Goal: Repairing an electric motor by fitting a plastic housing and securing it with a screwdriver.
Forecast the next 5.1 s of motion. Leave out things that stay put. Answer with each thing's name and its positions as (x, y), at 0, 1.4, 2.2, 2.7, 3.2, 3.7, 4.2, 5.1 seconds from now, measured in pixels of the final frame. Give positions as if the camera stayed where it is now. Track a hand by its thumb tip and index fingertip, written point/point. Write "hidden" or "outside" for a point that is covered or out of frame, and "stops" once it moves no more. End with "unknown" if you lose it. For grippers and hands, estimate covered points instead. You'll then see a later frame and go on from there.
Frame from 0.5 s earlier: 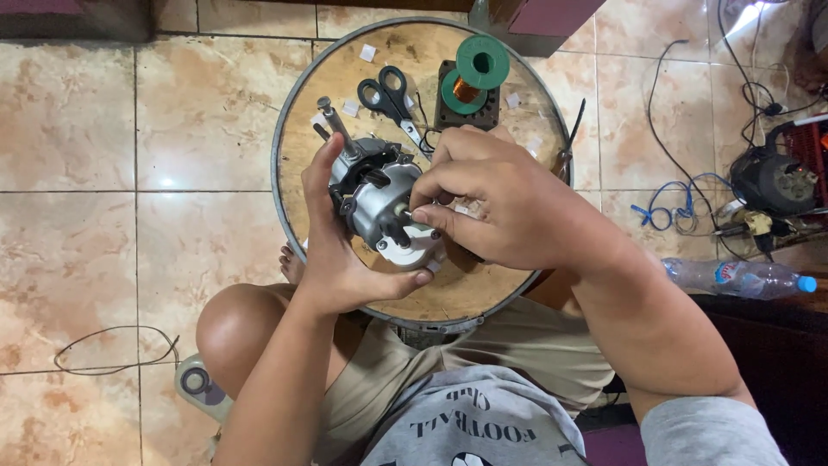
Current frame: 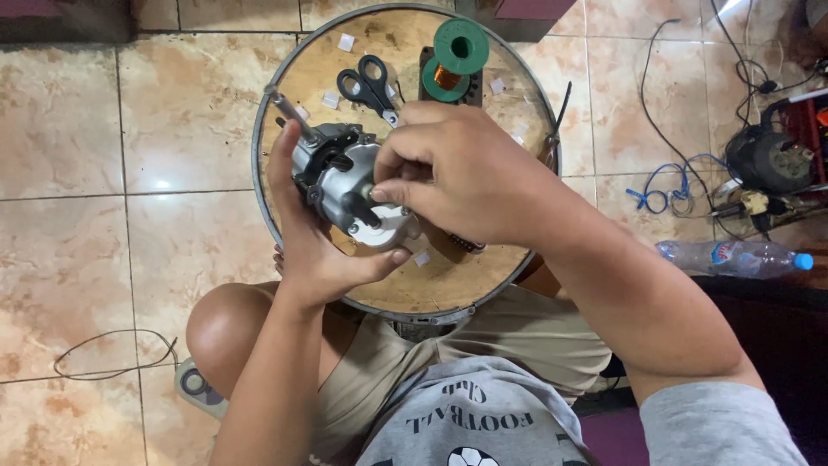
silver electric motor with white plastic housing: (347, 184) (305, 181) (317, 186) (325, 186) (331, 186) (333, 189) (336, 186) (325, 185)
screwdriver with stars-and-stripes handle: (463, 241) (485, 211) (487, 214) (493, 212) (496, 206) (500, 205) (502, 208) (504, 219)
left hand: (405, 251)/(290, 133) (366, 239)/(231, 130) (378, 245)/(248, 138) (386, 244)/(263, 135) (388, 243)/(277, 131) (390, 247)/(278, 131) (393, 243)/(282, 132) (388, 244)/(258, 137)
right hand: (374, 196)/(385, 187) (506, 238)/(503, 203) (522, 230)/(509, 207) (530, 227)/(514, 199) (534, 221)/(522, 189) (535, 220)/(522, 188) (536, 222)/(515, 193) (535, 237)/(535, 210)

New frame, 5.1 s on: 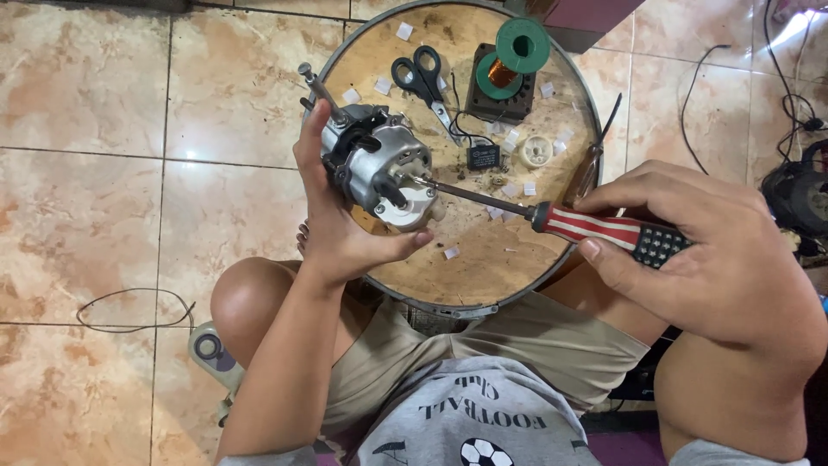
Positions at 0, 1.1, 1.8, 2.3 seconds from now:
screwdriver with stars-and-stripes handle: (550, 219) (534, 219) (498, 237) (492, 226)
left hand: (429, 231)/(322, 112) (434, 225)/(329, 118) (429, 217)/(325, 121) (429, 214)/(313, 109)
right hand: (580, 240)/(583, 213) (565, 243)/(570, 213) (513, 262)/(513, 227) (496, 262)/(522, 231)

